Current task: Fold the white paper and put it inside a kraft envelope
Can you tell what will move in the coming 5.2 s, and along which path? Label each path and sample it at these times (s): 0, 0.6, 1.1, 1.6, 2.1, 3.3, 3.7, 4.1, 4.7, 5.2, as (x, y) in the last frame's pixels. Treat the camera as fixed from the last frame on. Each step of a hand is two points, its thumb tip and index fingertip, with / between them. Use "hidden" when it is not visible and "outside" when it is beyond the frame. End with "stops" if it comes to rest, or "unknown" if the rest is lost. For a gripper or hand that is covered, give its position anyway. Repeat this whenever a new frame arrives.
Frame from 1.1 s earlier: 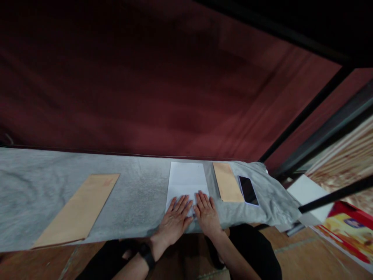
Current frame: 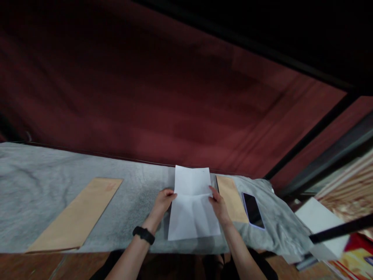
white paper sheet: (194, 200) (189, 187) (183, 201) (184, 203) (184, 203) (185, 202) (185, 203) (184, 203) (187, 201) (191, 195)
left hand: (177, 195)/(175, 197) (170, 189)/(166, 180) (161, 216)/(164, 215) (185, 207)/(187, 194) (177, 200)/(173, 190) (181, 208)/(181, 197) (175, 206)/(174, 195) (168, 204)/(166, 193) (172, 200)/(169, 193) (176, 204)/(169, 189)
right hand: (210, 198)/(209, 188) (216, 190)/(214, 190) (209, 216)/(202, 213) (196, 200)/(191, 193) (192, 200)/(195, 190) (197, 202)/(201, 192) (183, 201)/(185, 191) (196, 204)/(200, 194) (182, 221)/(187, 203) (197, 201)/(190, 195)

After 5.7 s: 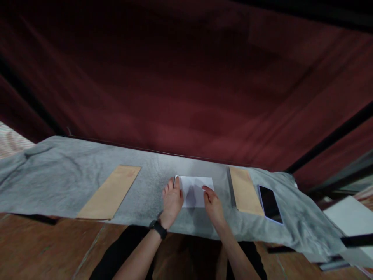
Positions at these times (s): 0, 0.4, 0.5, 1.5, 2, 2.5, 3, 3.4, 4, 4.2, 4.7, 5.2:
white paper sheet: (194, 191) (194, 190) (194, 191) (195, 191) (199, 175) (185, 213) (185, 201) stops
left hand: (179, 191)/(179, 177) (190, 192)/(189, 182) (189, 192)/(187, 181) (185, 191)/(177, 181) (178, 182)/(173, 172) (175, 189)/(173, 181) (170, 180)/(174, 185) (174, 195)/(174, 185) (179, 197)/(181, 185) (191, 202)/(187, 190) (186, 203)/(179, 189) (180, 201)/(177, 190)
right hand: (205, 194)/(200, 188) (198, 190)/(199, 180) (199, 190)/(202, 180) (212, 193)/(213, 191) (217, 184)/(214, 182) (196, 234)/(190, 234) (193, 198)/(192, 197) (191, 191)/(189, 188) (187, 207)/(186, 195) (190, 207)/(188, 193) (198, 204)/(198, 192) (195, 215)/(193, 201)

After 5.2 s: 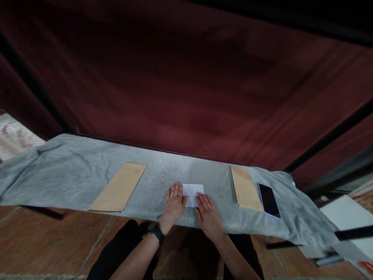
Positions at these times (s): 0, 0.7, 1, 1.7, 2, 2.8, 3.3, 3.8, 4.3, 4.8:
white paper sheet: (190, 195) (191, 195) (201, 180) (191, 189) (191, 189) (190, 190) (190, 190) (190, 190) (191, 189) (194, 190)
kraft envelope: (121, 187) (121, 187) (121, 187) (121, 187) (121, 187) (117, 191) (130, 187) (140, 183) (150, 179) (150, 179)
left hand: (185, 197)/(181, 186) (182, 187)/(181, 179) (188, 187)/(183, 179) (176, 190)/(182, 175) (193, 193)/(193, 184) (142, 186)/(139, 177) unknown
right hand: (198, 209)/(197, 197) (188, 210)/(191, 196) (202, 188)/(198, 186) (200, 193)/(198, 184) (198, 196)/(195, 186) (199, 194)/(200, 185) (199, 195)/(200, 185) (189, 189)/(188, 180) (192, 192)/(189, 182) (205, 193)/(204, 184)

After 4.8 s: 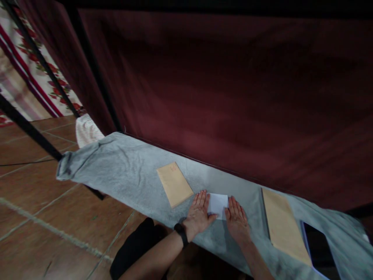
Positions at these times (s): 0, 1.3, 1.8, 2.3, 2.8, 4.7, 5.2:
kraft envelope: (175, 184) (174, 183) (175, 182) (175, 181) (185, 179) (208, 209) (211, 223)
left hand: (217, 216)/(208, 196) (180, 193)/(180, 188) (180, 200)/(181, 191) unknown
right hand: (229, 214)/(229, 202) (215, 206)/(214, 198) (188, 198)/(185, 202) (190, 197)/(188, 199) unknown

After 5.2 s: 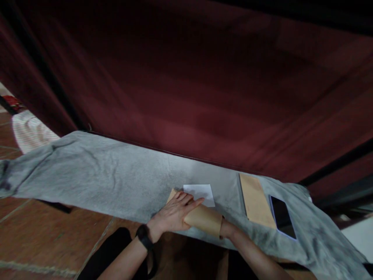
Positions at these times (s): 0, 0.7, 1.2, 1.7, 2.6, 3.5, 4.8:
white paper sheet: (199, 194) (199, 194) (199, 196) (215, 185) (205, 193) hidden hidden
kraft envelope: (195, 214) (166, 191) (162, 195) (164, 195) (173, 193) (179, 195) (182, 195)
left hand: (189, 224)/(203, 202) (167, 202)/(173, 177) (163, 205)/(168, 179) (165, 206)/(171, 180) (175, 206)/(180, 178) (180, 208)/(187, 180) (181, 207)/(188, 181)

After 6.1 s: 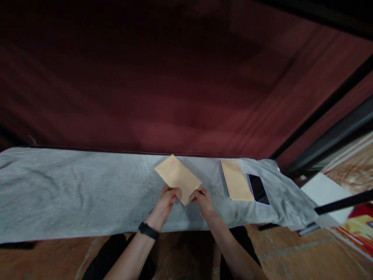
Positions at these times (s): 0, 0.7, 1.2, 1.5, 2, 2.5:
right hand: (193, 191)/(189, 189) (195, 189)/(190, 182) (185, 176)/(183, 168) (180, 173)/(180, 164) (177, 181)/(173, 173) (175, 196)/(171, 185)

